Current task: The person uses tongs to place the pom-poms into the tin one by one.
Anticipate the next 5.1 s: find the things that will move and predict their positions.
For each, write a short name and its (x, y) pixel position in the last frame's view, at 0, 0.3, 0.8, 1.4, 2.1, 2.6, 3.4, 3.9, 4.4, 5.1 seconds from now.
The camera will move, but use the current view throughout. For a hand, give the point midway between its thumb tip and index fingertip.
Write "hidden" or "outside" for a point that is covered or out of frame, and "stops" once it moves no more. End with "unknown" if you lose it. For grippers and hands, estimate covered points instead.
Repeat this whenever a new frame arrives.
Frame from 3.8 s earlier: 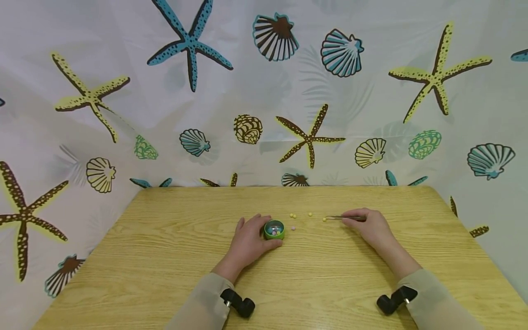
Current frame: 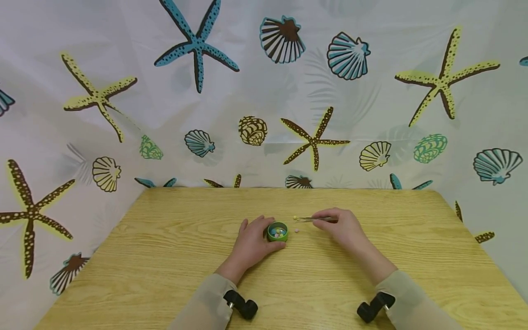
metal tweezers: (316, 218) (319, 220) (318, 223) (318, 224) (320, 224) (319, 224) (319, 221) (311, 219) (301, 221) (301, 224)
pink pom-pom: (296, 231) (296, 231) (296, 231) (296, 231) (296, 231) (299, 229) (297, 224) (289, 222) (280, 225) (279, 231)
right hand: (294, 214) (296, 216) (296, 218) (295, 219) (297, 219) (298, 220) (297, 217) (289, 214) (280, 216) (282, 219)

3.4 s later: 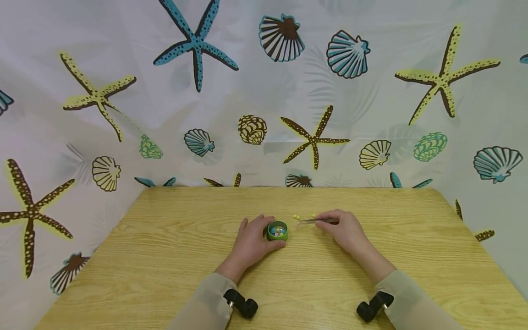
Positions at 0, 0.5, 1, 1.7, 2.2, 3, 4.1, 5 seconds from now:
metal tweezers: (318, 220) (311, 218) (301, 220) (301, 222) (305, 219) (330, 211) (333, 214) (334, 214)
pink pom-pom: (297, 223) (288, 221) (280, 224) (279, 230) hidden hidden hidden hidden
right hand: (297, 216) (288, 213) (280, 215) (282, 218) (284, 213) (306, 206) (310, 209) (310, 209)

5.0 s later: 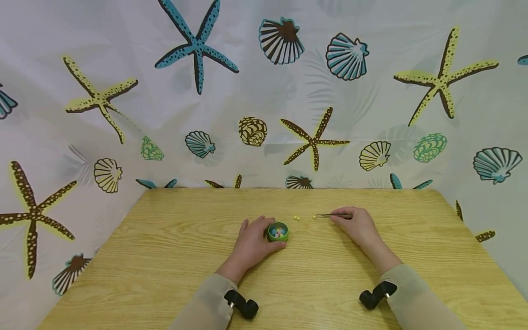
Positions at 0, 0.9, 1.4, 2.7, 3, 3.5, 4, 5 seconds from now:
metal tweezers: (334, 215) (322, 211) (308, 216) (298, 227) (299, 225) (304, 219) (316, 213) (318, 216)
yellow pom-pom: (314, 216) (299, 212) (286, 218) (278, 231) hidden hidden hidden hidden
right hand: (311, 210) (300, 207) (287, 212) (278, 221) (279, 220) (283, 215) (294, 210) (297, 211)

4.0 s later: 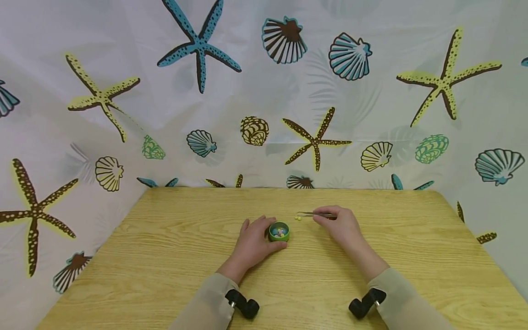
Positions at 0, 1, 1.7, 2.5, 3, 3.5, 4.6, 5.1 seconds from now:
metal tweezers: (317, 214) (319, 216) (318, 216) (319, 215) (319, 211) (312, 211) (305, 219) (311, 212)
yellow pom-pom: (299, 218) (299, 218) (299, 218) (300, 217) (299, 211) (289, 213) (281, 229) hidden
right hand: (296, 210) (298, 211) (298, 211) (298, 210) (298, 206) (291, 207) (285, 215) (290, 208)

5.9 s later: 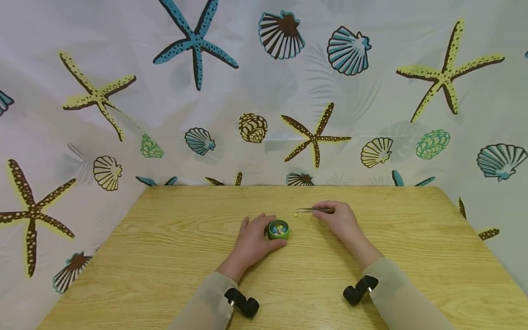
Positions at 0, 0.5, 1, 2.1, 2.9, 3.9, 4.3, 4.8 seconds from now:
metal tweezers: (315, 209) (314, 210) (315, 212) (321, 213) (303, 220) (303, 222) (314, 218) (345, 212)
yellow pom-pom: (296, 214) (296, 214) (297, 214) (300, 214) (282, 224) (281, 227) hidden hidden
right hand: (294, 205) (294, 206) (294, 207) (299, 208) (283, 216) (283, 217) (293, 213) (320, 207)

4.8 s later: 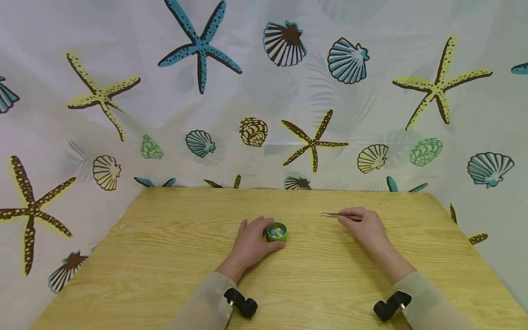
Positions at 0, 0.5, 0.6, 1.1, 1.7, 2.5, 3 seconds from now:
metal tweezers: (342, 215) (356, 215) (357, 215) (358, 216) (356, 218) (354, 220) hidden
right hand: (317, 210) (330, 210) (331, 210) (332, 211) (331, 213) (330, 216) unknown

